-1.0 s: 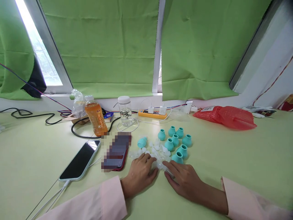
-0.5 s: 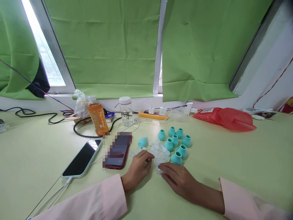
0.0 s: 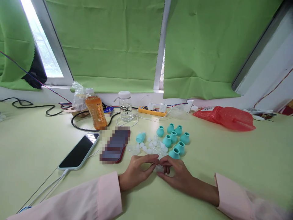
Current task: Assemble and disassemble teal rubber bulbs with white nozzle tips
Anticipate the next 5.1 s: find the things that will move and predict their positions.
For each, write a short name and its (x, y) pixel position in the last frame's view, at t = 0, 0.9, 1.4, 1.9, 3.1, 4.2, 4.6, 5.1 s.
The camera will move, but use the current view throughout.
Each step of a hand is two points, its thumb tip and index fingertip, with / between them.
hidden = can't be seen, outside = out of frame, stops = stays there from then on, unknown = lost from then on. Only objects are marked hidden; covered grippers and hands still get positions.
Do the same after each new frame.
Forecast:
translucent white nozzle tip: (159, 169) (159, 168) (159, 169) (157, 167) (157, 168) (155, 169) (156, 170) (154, 164)
left hand: (156, 166)/(159, 157) (157, 170)/(164, 159) (156, 170)/(160, 158) (157, 171)/(158, 159) (155, 171)/(158, 166) (156, 173)/(159, 166) (157, 175)/(159, 173) (152, 162)/(161, 154)
right hand: (159, 173)/(159, 165) (160, 174)/(161, 160) (159, 175)/(160, 161) (160, 175)/(161, 165) (160, 174)/(158, 167) (161, 173)/(158, 168) (161, 174)/(159, 167) (171, 156)/(170, 149)

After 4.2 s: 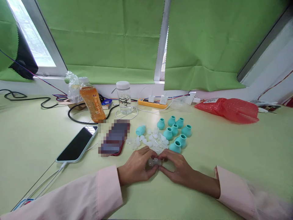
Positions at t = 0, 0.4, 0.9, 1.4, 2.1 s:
translucent white nozzle tip: (155, 162) (156, 163) (154, 157) (152, 152) (153, 149)
teal rubber bulb: (175, 147) (175, 147) (175, 148) (174, 153) (174, 153)
left hand: (156, 166)/(159, 159) (157, 167)/(159, 166) (152, 156)/(161, 147) (154, 156)/(157, 149) (154, 153)/(153, 147)
right hand: (161, 166)/(158, 161) (160, 166)/(159, 160) (171, 150)/(170, 142) (170, 155)/(166, 152) (170, 155)/(168, 147)

